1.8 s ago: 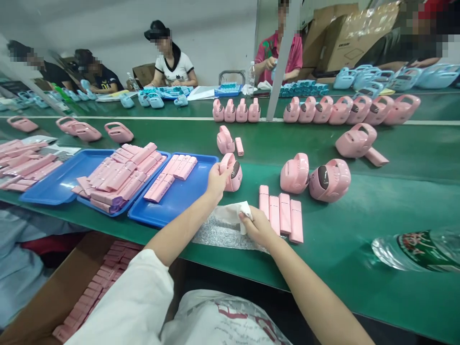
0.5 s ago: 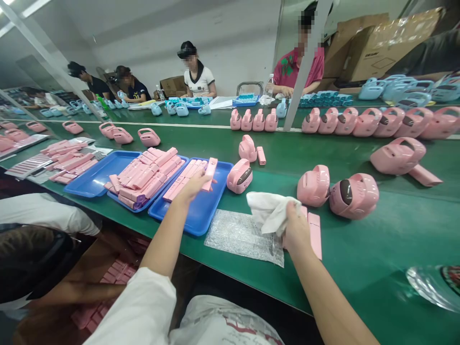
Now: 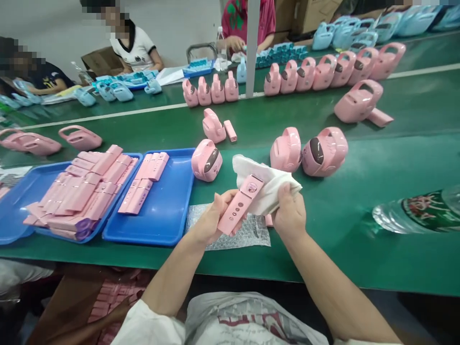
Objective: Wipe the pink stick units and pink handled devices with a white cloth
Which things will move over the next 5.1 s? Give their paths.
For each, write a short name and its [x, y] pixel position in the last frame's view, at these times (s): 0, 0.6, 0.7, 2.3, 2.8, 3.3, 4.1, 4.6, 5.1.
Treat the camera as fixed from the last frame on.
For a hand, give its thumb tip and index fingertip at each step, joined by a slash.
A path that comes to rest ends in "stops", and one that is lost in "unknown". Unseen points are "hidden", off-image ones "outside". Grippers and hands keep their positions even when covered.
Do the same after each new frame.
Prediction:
white cloth: [242, 196] [236, 193] [223, 200] [267, 174] [263, 185] [231, 194] [264, 197] [269, 190] [261, 192]
pink stick unit: [241, 204] [223, 199] [225, 190] [241, 201] [241, 202] [228, 199] [254, 213] [270, 222] [270, 222]
left hand: [217, 190]/[247, 197] [194, 181]/[241, 190] [194, 180]/[239, 191] [238, 207]/[246, 205] [236, 195]/[252, 202] [224, 181]/[243, 196] unknown

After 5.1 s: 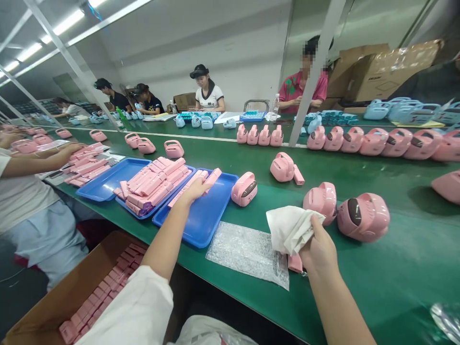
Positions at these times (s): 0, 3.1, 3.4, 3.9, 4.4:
white cloth: [290, 228] [279, 211] [303, 214] [280, 208] [267, 236]
pink stick unit: [211, 179] [261, 236] [263, 225] [263, 233] hidden
left hand: [216, 182]/[214, 181] [257, 200]/[282, 219] [267, 208]/[281, 218] [269, 213]/[274, 220] unknown
right hand: [310, 212]/[300, 212] [270, 236]/[262, 219] [312, 214]/[299, 202] [275, 229]/[266, 214] [270, 235]/[265, 246]

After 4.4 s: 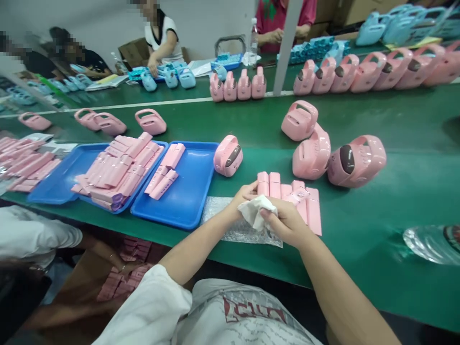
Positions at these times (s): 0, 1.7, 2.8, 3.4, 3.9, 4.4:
white cloth: [257, 210] [258, 188] [288, 181] [252, 195] [286, 186] [308, 180]
pink stick unit: [165, 184] [241, 209] [254, 192] [252, 188] [250, 185] [273, 191]
right hand: [261, 210]/[256, 220] [255, 213]/[243, 192] [293, 187]/[280, 177] [253, 218]/[240, 199] [293, 191]/[280, 186] [340, 167]/[329, 170]

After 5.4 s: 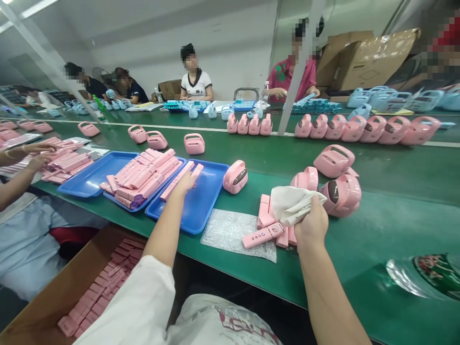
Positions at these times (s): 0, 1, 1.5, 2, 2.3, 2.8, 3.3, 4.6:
white cloth: [293, 204] [276, 200] [284, 196] [270, 192] [270, 192] [284, 203] [287, 201] [268, 205]
pink stick unit: [195, 174] [270, 234] [273, 232] [258, 220] [257, 215] [258, 202] [263, 200] [228, 165]
left hand: [202, 170]/[203, 170] [280, 223]/[274, 243] [277, 213]/[287, 240] [248, 191]/[275, 212] [237, 189]/[272, 201] [262, 200]/[267, 209] [262, 198]/[270, 202] [235, 176]/[226, 166]
right hand: [316, 193]/[308, 196] [288, 193]/[271, 191] [303, 189]/[286, 188] [266, 214]/[256, 199] [260, 212]/[254, 199] [295, 197]/[285, 186] [297, 204]/[283, 188] [275, 209]/[267, 213]

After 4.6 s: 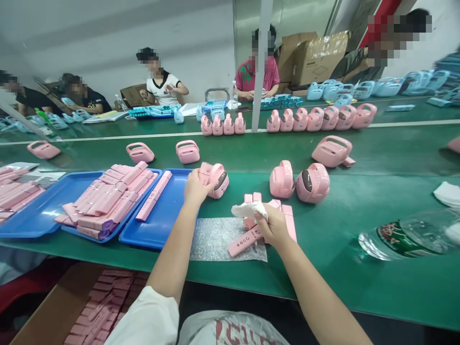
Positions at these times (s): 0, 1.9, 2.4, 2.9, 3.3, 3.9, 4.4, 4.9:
white cloth: [249, 210] [246, 210] [275, 193] [335, 207] [321, 245] outside outside outside
pink handled device: [217, 180] [236, 148] stops
pink handled device: [188, 151] hidden [201, 159] [230, 217] stops
pink stick unit: [245, 241] [245, 241] [245, 241] [245, 241] [245, 241] [245, 241] [250, 237] [253, 235]
pink stick unit: [205, 173] [248, 160] stops
clear water bottle with green label: [408, 237] [408, 237] [408, 237] [408, 237] [408, 237] [408, 237] [416, 233] outside
right hand: [256, 212]/[250, 217] [255, 212]/[242, 216] [310, 179]/[277, 177] [402, 203]/[364, 191] [365, 229]/[322, 215] unknown

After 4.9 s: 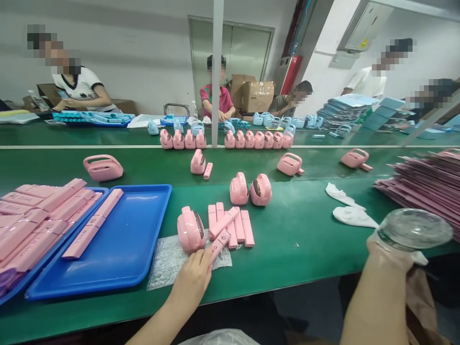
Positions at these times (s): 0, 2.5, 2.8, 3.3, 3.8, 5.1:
white cloth: [379, 244] hidden [179, 218] [174, 225] [180, 220] [188, 225]
pink handled device: [191, 230] [170, 232] [165, 232] [161, 226] [167, 229] [171, 242]
pink stick unit: [218, 245] [238, 225] stops
clear water bottle with green label: [411, 231] [318, 226] stops
left hand: [204, 262]/[214, 247] [169, 206]/[181, 207] [161, 204]/[180, 205] [156, 202]/[177, 205] [167, 205]/[174, 205] [177, 222]/[183, 210]

